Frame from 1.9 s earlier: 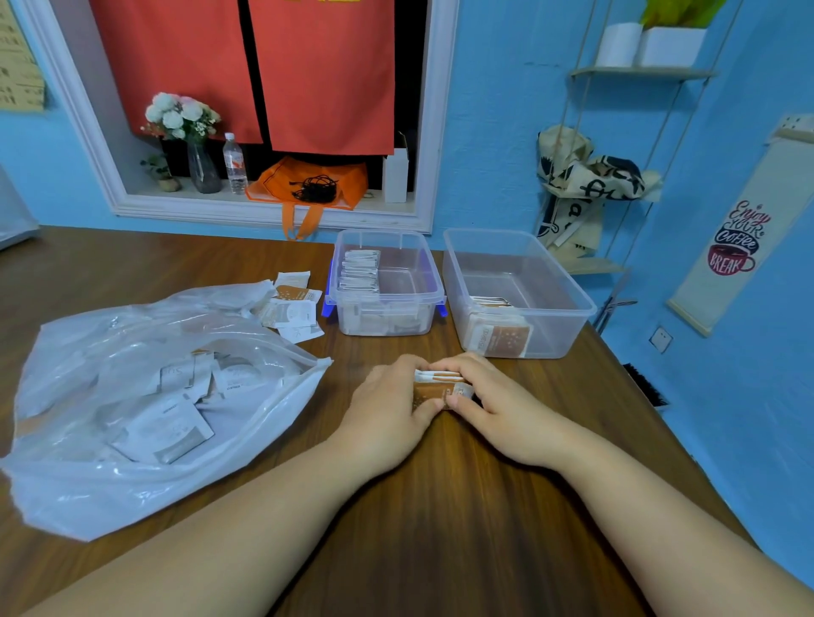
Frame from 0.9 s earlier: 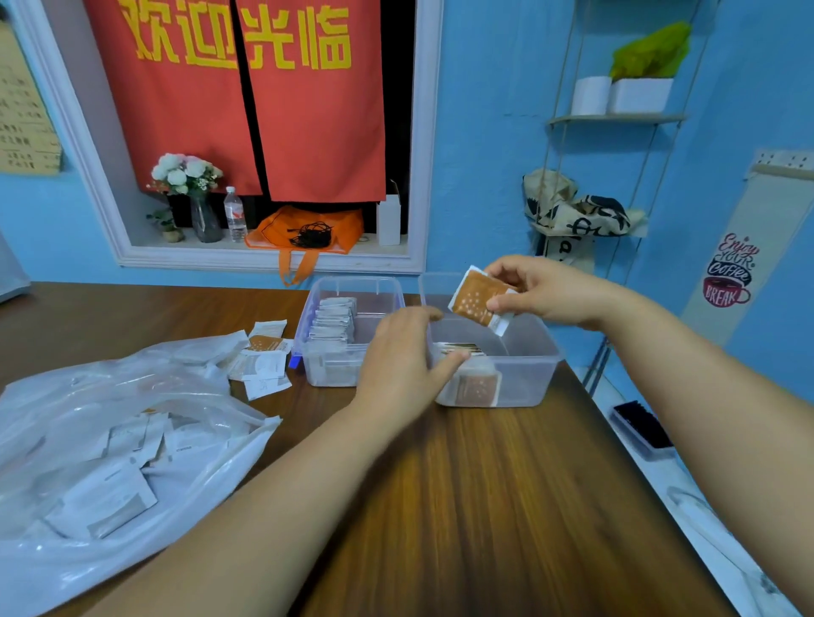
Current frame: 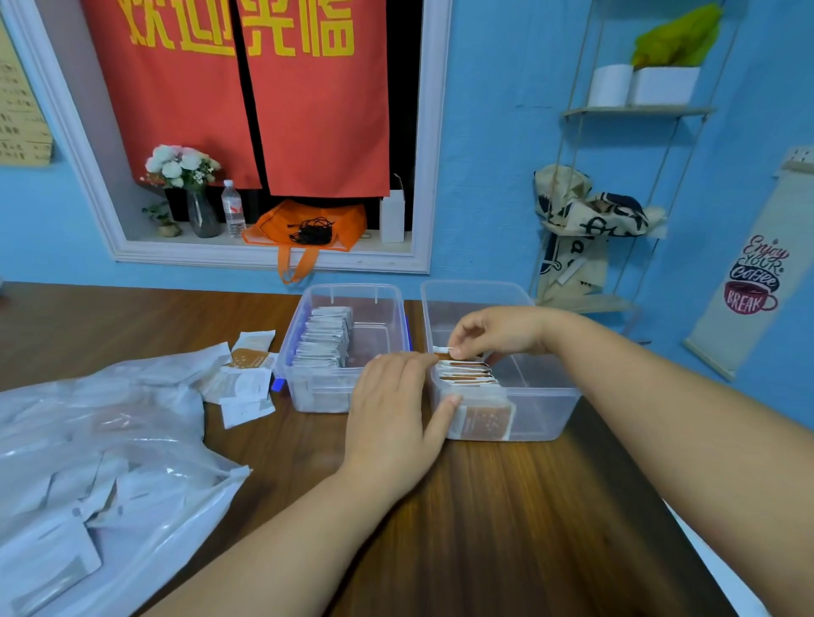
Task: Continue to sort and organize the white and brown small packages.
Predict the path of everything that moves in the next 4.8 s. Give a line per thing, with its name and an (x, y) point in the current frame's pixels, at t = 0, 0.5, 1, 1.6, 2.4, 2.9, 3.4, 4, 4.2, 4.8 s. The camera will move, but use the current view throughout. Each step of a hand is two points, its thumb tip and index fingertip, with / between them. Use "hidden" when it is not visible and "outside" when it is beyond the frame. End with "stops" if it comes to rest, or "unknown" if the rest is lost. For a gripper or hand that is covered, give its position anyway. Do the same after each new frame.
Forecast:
stack of white packets: hidden hidden hidden hidden hidden outside (38, 493) (17, 499) outside outside
left hand: (458, 390)/(439, 356) (464, 392)/(441, 357) (454, 393)/(439, 354) outside (74, 550)/(84, 460) outside outside/(17, 471) (22, 494)/(38, 468) outside outside
right hand: (449, 354)/(446, 351) (445, 357)/(437, 354) (438, 319)/(430, 304) (52, 552)/(33, 559) (122, 515)/(142, 451) (146, 461)/(151, 453) (88, 471)/(71, 452) (54, 463)/(48, 459) (73, 511)/(73, 482) (13, 567)/(13, 494)

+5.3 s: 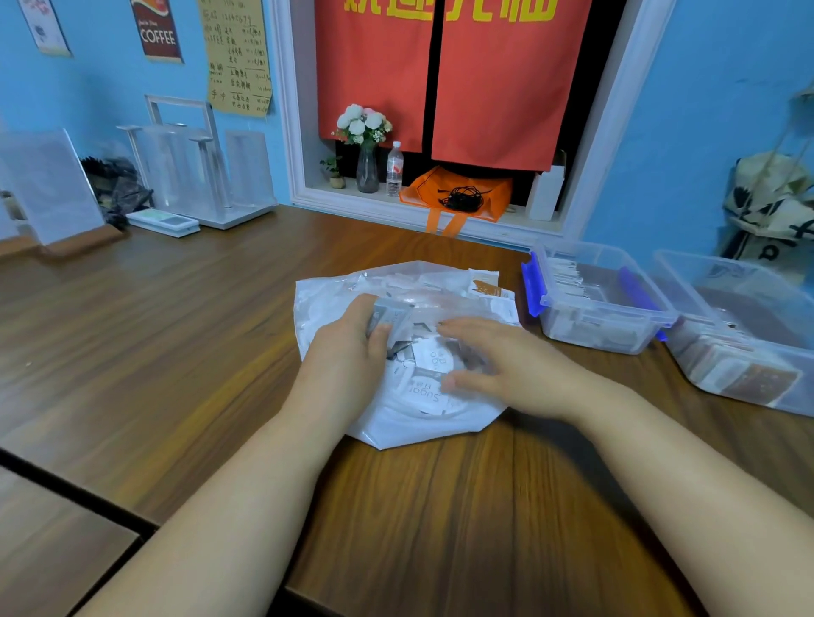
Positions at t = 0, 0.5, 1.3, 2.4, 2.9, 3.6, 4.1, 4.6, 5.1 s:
stack of white packets: (389, 321) (398, 328) (427, 350) (636, 380) (633, 392) (642, 399) (638, 398) (649, 403) (693, 348)
left hand: (384, 315)/(381, 319) (391, 319)/(390, 319) (436, 308)/(438, 319) (632, 385)/(629, 355) (633, 397)/(637, 367) (635, 411)/(627, 345) (627, 393)/(613, 339) (639, 399)/(620, 368) (675, 343)/(664, 317)
right hand: (436, 381)/(431, 322) (439, 389)/(435, 355) (426, 359)/(438, 316) (677, 403)/(661, 373) (631, 400)/(639, 339) (633, 402)/(614, 363) (634, 405)/(630, 343) (640, 405)/(635, 379) (685, 361)/(672, 326)

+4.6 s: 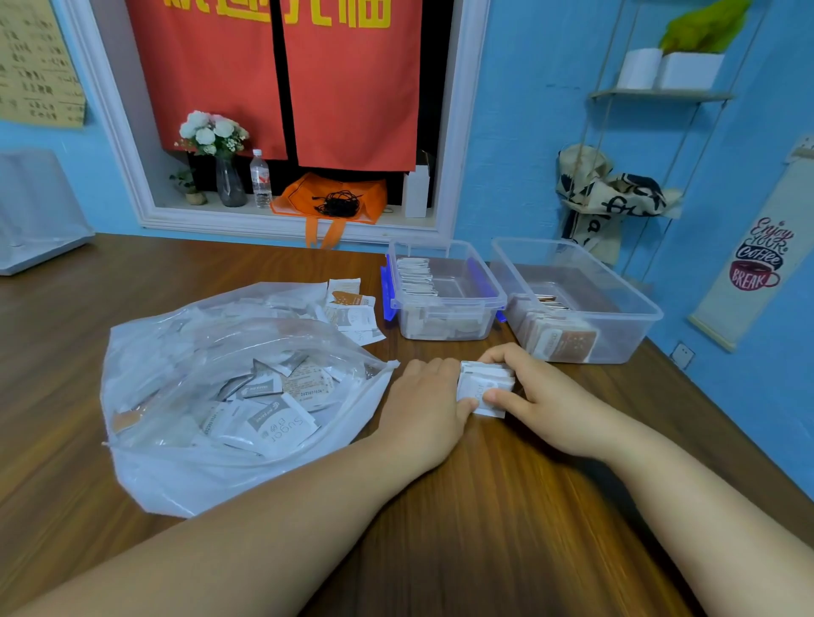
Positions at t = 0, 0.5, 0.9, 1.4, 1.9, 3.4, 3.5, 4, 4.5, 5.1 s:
stack of white packets: (485, 387) (503, 331) (487, 250) (458, 289) (463, 301) hidden (462, 307) stops
stack of white packets: hidden hidden hidden hidden hidden hidden hidden (272, 426) (257, 398) (208, 353)
left hand: (479, 383)/(464, 356) (495, 328)/(485, 304) (449, 298)/(436, 277) (441, 301)/(419, 284) (437, 304)/(416, 274) (336, 321)/(344, 332) (264, 359)/(274, 368) (279, 431)/(262, 412) (250, 408)/(236, 428) (200, 340)/(183, 361)
right hand: (478, 390)/(470, 367) (501, 344)/(488, 313) (489, 257)/(477, 237) (460, 293)/(450, 277) (461, 304)/(448, 298) (375, 318)/(359, 322) (329, 379)/(308, 388) (288, 424)/(280, 399) (328, 346)/(322, 344) (292, 355)/(279, 358)

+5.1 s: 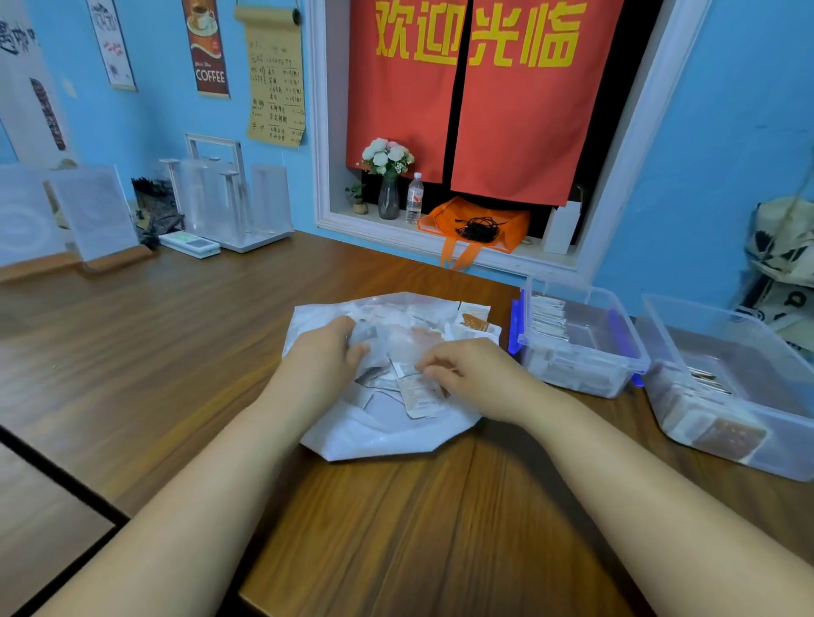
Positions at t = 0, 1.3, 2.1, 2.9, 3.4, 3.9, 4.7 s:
stack of white packets: (365, 343) (335, 312) (347, 320) (391, 332) (577, 374) (642, 459) (643, 470)
left hand: (361, 332)/(348, 346) (331, 309)/(328, 317) (344, 317)/(339, 334) (346, 316)/(355, 328) (572, 354)/(579, 357) (628, 457)/(636, 434) (640, 492)/(659, 446)
right hand: (424, 363)/(412, 362) (368, 366)/(355, 334) (380, 401)/(368, 339) (412, 335)/(410, 322) (578, 381)/(587, 370) (638, 474)/(652, 432) (637, 493)/(645, 417)

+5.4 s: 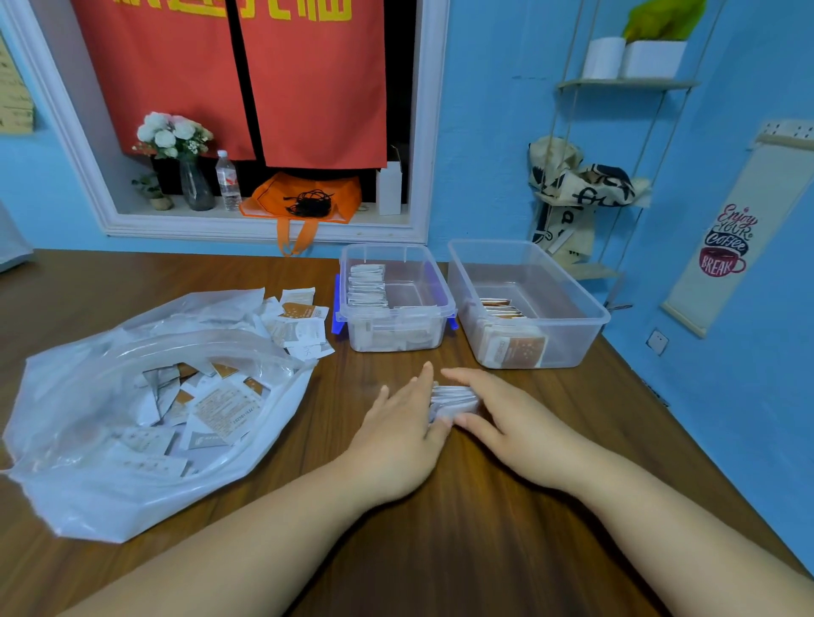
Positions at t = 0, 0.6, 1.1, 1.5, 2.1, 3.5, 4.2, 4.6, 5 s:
stack of white packets: (453, 402) (453, 399) (455, 404) (459, 405) (421, 252) (415, 306) (408, 304) stops
left hand: (455, 404)/(437, 347) (451, 404)/(435, 348) (464, 416)/(445, 379) (464, 419)/(455, 378) (392, 290)/(353, 259) (397, 321)/(350, 271) (195, 377)/(208, 383) (248, 421)/(214, 366) (236, 428)/(194, 369)
right hand: (448, 411)/(434, 364) (446, 404)/(433, 353) (446, 412)/(433, 379) (446, 427)/(439, 396) (415, 262)/(410, 242) (402, 300)/(395, 301) (257, 386)/(235, 391) (253, 433)/(223, 417) (262, 422)/(238, 417)

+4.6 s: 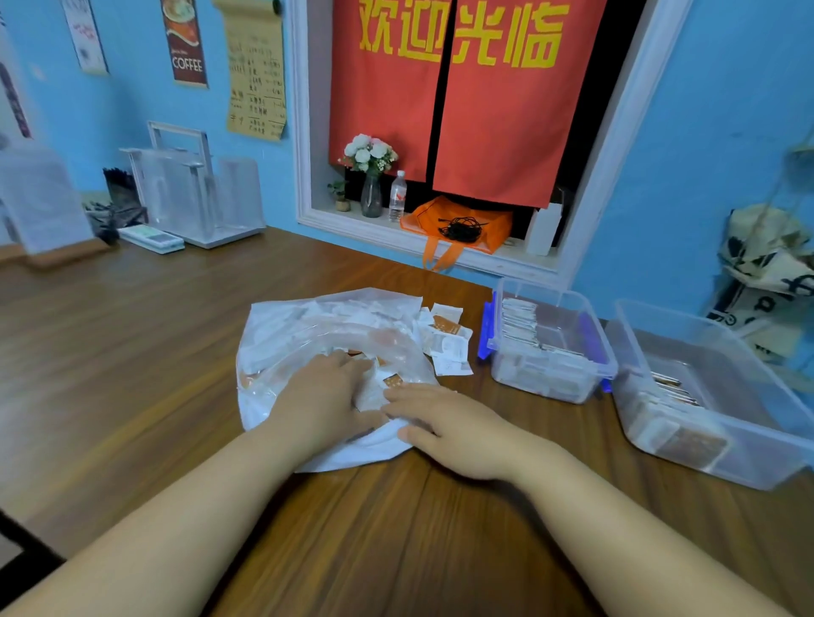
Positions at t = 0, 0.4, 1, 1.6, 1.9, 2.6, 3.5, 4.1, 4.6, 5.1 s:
bunch of white packets: hidden (365, 388) (339, 338) (345, 344) (361, 350) (349, 291) (345, 320) (365, 335) (353, 337) (325, 320)
left hand: (393, 410)/(376, 353) (382, 413)/(361, 351) (333, 334)/(336, 329) (335, 337)/(338, 323) (338, 328)/(351, 326) (339, 290)/(341, 276) (339, 314)/(341, 299) (343, 313)/(364, 311) (355, 335)/(359, 320) (327, 325)/(326, 302)
right hand: (396, 422)/(373, 399) (405, 416)/(385, 403) (395, 388)/(393, 373) (400, 373)/(400, 374) (407, 348)/(406, 355) (388, 345)/(374, 327) (391, 362)/(375, 351) (401, 331)/(392, 323) (381, 332)/(382, 318) (331, 408)/(341, 388)

